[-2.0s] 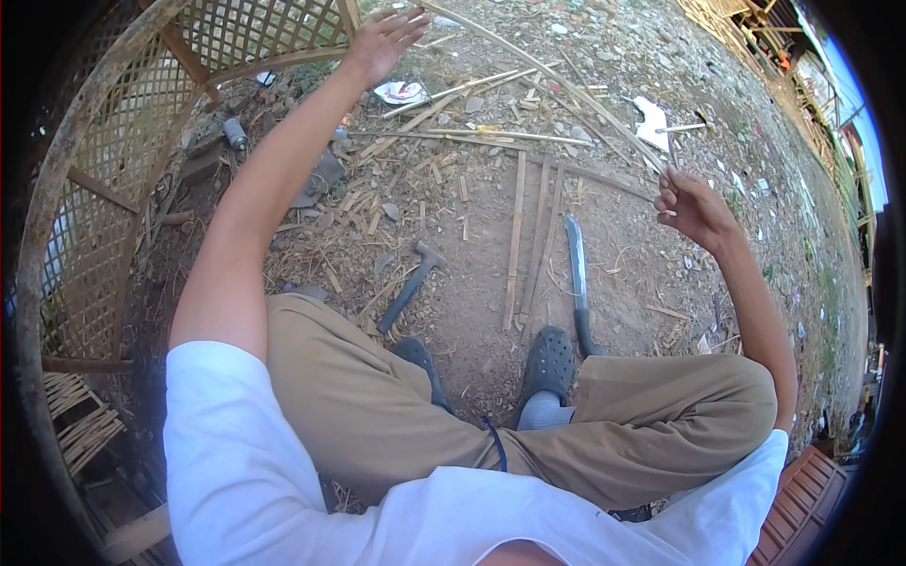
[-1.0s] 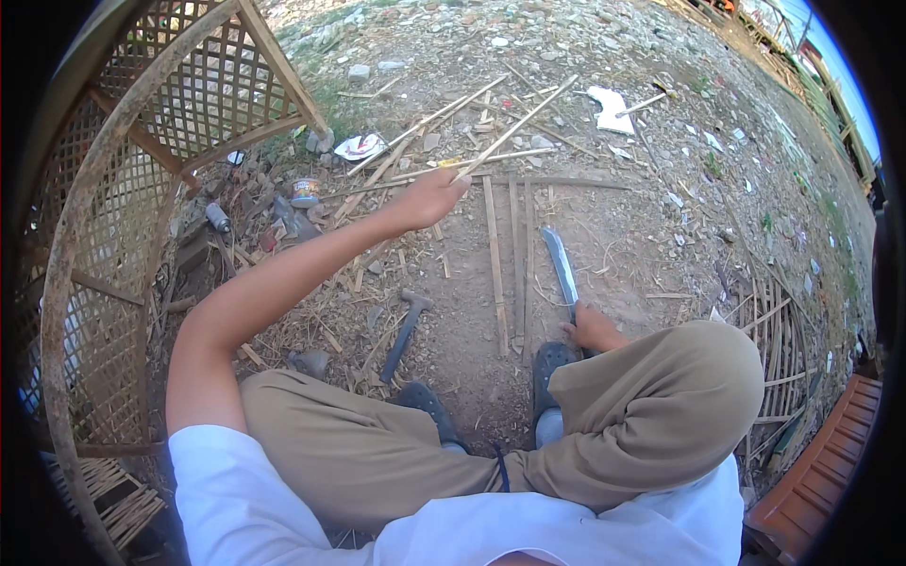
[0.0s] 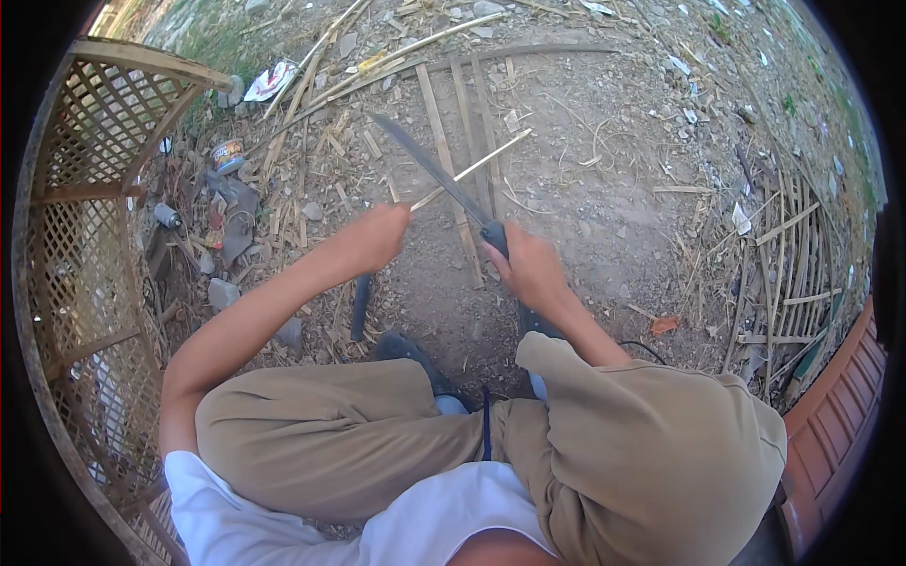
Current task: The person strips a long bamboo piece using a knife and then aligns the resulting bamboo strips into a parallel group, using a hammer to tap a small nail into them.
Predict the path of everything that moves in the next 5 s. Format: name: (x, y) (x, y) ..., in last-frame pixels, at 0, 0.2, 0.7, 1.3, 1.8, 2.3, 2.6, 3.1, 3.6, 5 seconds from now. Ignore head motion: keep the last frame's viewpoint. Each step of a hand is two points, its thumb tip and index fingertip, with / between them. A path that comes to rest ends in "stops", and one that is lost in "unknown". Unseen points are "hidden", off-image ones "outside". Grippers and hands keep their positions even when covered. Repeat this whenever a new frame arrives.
long knife with dark handle: (456, 190) (468, 190) (494, 179) (546, 173) (483, 170) (680, 156) (587, 151) (610, 192) (593, 207) (524, 199)
thin pale bamboo strip: (422, 202) (421, 210) (426, 212) (413, 246) (420, 224) (390, 230) (404, 237) (419, 258) (402, 212) (404, 108)
left hand: (402, 224)/(394, 225) (409, 228)/(400, 229) (407, 235)/(401, 235) (375, 283)/(367, 276) (362, 269)/(360, 257) (343, 285)/(339, 274) (365, 265)/(356, 259) (371, 288)/(366, 280) (373, 236)/(372, 219) (371, 92)/(415, 71)
right hand: (492, 248)/(511, 236) (504, 250)/(521, 234) (529, 240)/(547, 222) (580, 232)/(598, 228) (546, 232)/(567, 223) (671, 207)/(686, 212) (605, 221)/(624, 223) (623, 257)/(640, 254) (591, 239)/(603, 242) (533, 246)/(553, 248)

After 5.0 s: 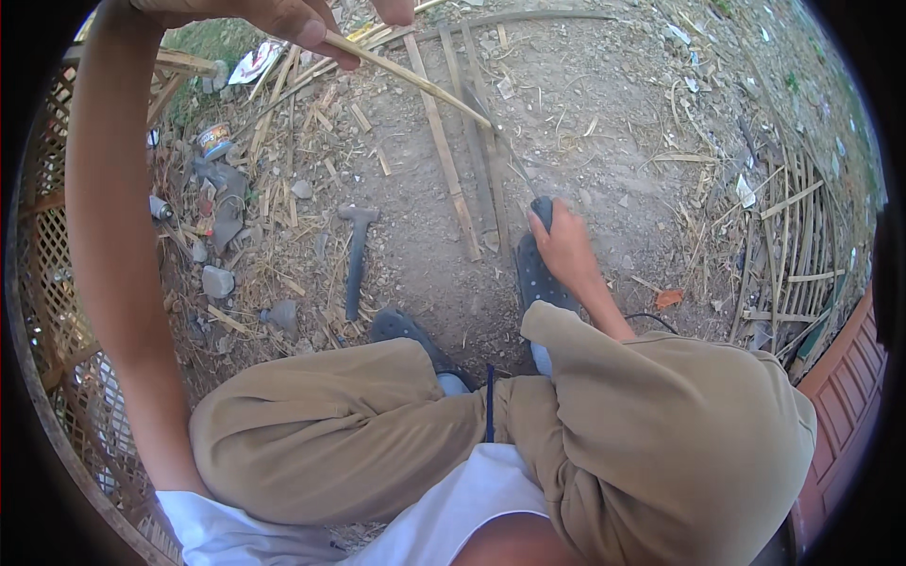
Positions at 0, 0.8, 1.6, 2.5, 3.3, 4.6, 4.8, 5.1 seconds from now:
long knife with dark handle: (520, 167) (542, 157) (539, 154) (532, 184) (610, 146) (554, 91) (599, 24) (522, 125)
thin pale bamboo strip: (382, 64) (487, 66) (850, 159) (665, 61) (754, 10) (802, 42) (773, 24) hidden
right hand: (531, 215)/(551, 218) (543, 213)/(554, 223) (534, 215)/(541, 221) (530, 219)/(541, 221) (594, 197)/(589, 213) (560, 135)/(556, 163) (592, 78)/(573, 103) (530, 163)/(539, 177)

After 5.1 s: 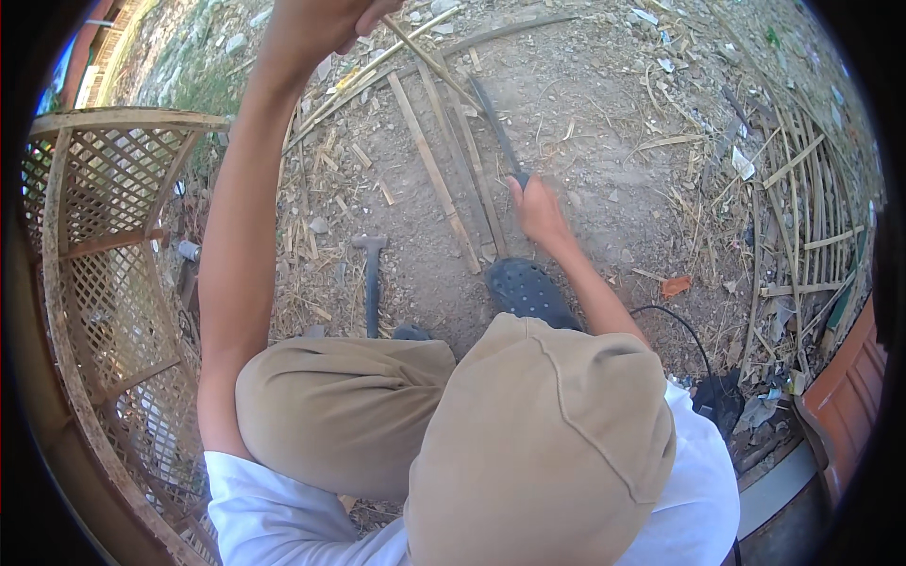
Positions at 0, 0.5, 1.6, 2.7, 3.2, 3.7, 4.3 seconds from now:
long knife with dark handle: (504, 141) (537, 140) (663, 193) stops
thin pale bamboo strip: (411, 44) (377, 42) (196, 185) (501, 138) (504, 150) stops
right hand: (518, 176)/(531, 188) (541, 166)/(544, 193) (346, 113)/(335, 58) (483, 107)/(490, 102) (492, 104)/(502, 94) (570, 241)/(570, 234) (565, 243)/(567, 240)

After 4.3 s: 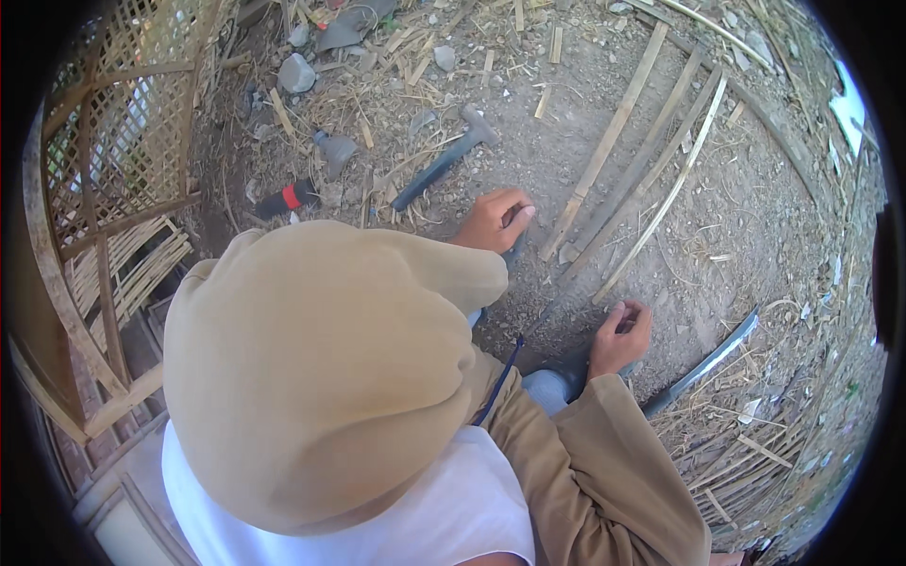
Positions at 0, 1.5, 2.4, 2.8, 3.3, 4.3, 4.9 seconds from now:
hammer with dark handle: (443, 161) (443, 161) (443, 161) (439, 163) (449, 156) (521, 182) (638, 228)
small nail: hidden hidden (495, 136) (581, 210) (630, 239) (636, 261) (558, 303)
left hand: (529, 212)/(525, 212) (422, 291)/(422, 285) (436, 233)/(436, 226) (426, 182)/(420, 157) (444, 181)/(429, 164) (512, 187)/(510, 187) (631, 264)/(653, 217)
right hand: (621, 306)/(624, 306) (417, 111)/(417, 108) (497, 145)/(496, 126) (589, 208)/(608, 173) (648, 256)/(673, 221) (632, 271)/(651, 253) (556, 303)/(565, 295)

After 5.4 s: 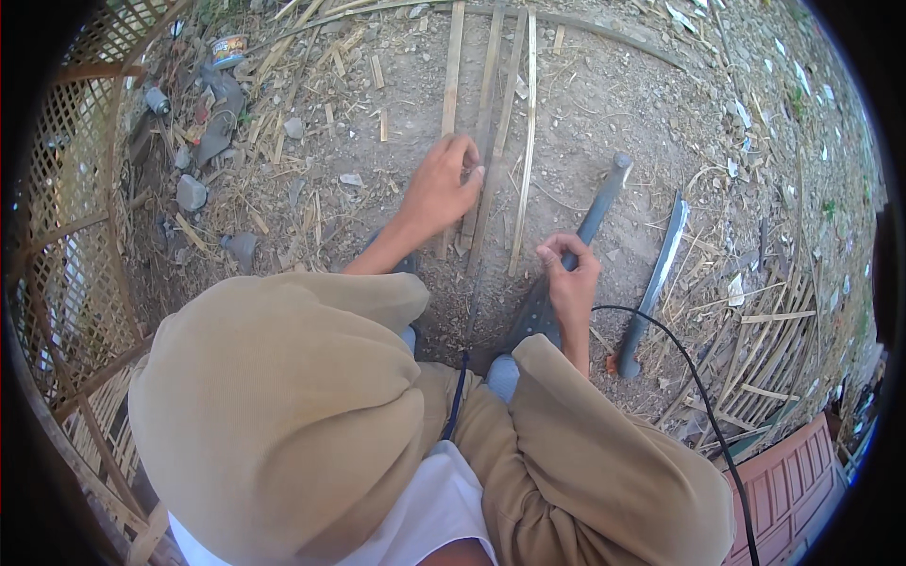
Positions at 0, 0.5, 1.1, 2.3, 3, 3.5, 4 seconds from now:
hammer with dark handle: (593, 219) (619, 225) stops
thin pale bamboo strip: (528, 149) (528, 149) (525, 143) (254, 279) (259, 240) stops
flat brownish bamboo strip: hidden hidden (359, 6) (359, 6) (359, 6) outside outside
small nail: (539, 249) (585, 230) hidden (492, 255) (520, 236) hidden hidden
left hand: (483, 171)/(471, 159) (447, 167)/(434, 155) (447, 192)/(434, 173) (267, 288)/(272, 295) (364, 19)/(368, 2) (402, 0)/outside outside
right hand: (537, 250)/(546, 249) (587, 234)/(596, 230) (524, 213)/(531, 207) (498, 249)/(503, 253) (500, 226)/(506, 227) (435, 25)/(439, 28) outside

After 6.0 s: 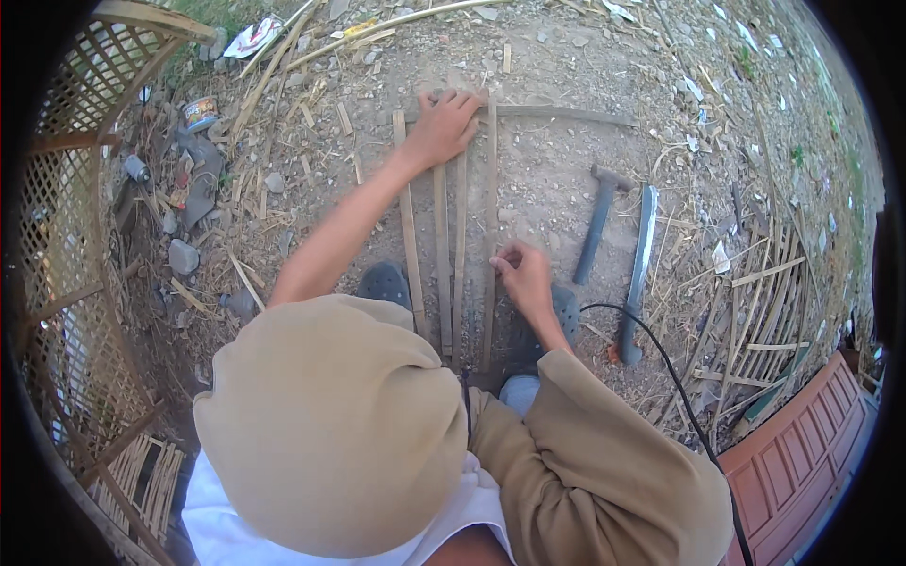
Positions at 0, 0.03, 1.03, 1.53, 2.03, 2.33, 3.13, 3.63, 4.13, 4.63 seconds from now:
flat brownish bamboo strip: (491, 233) (493, 234) (490, 227) (475, 244) (495, 257) (504, 265) (503, 259) (501, 259) (496, 260) (490, 258)
left hand: (471, 125)/(481, 103) (471, 129)/(481, 105) (451, 147)/(465, 122) (414, 152)/(441, 130) (421, 124)/(444, 112) (433, 115)/(454, 108) (478, 44)/(492, 35) (362, 115)/(394, 103) (380, 234)/(371, 227) (419, 242)/(399, 230)
right hand: (495, 260)/(501, 260) (496, 262)/(502, 261) (487, 234)/(491, 227) (467, 235)/(471, 229) (475, 243)/(481, 240) (482, 260)/(490, 257) (484, 260)/(492, 256) (483, 257)/(490, 255) (486, 259)/(493, 256) (505, 254)/(510, 252)

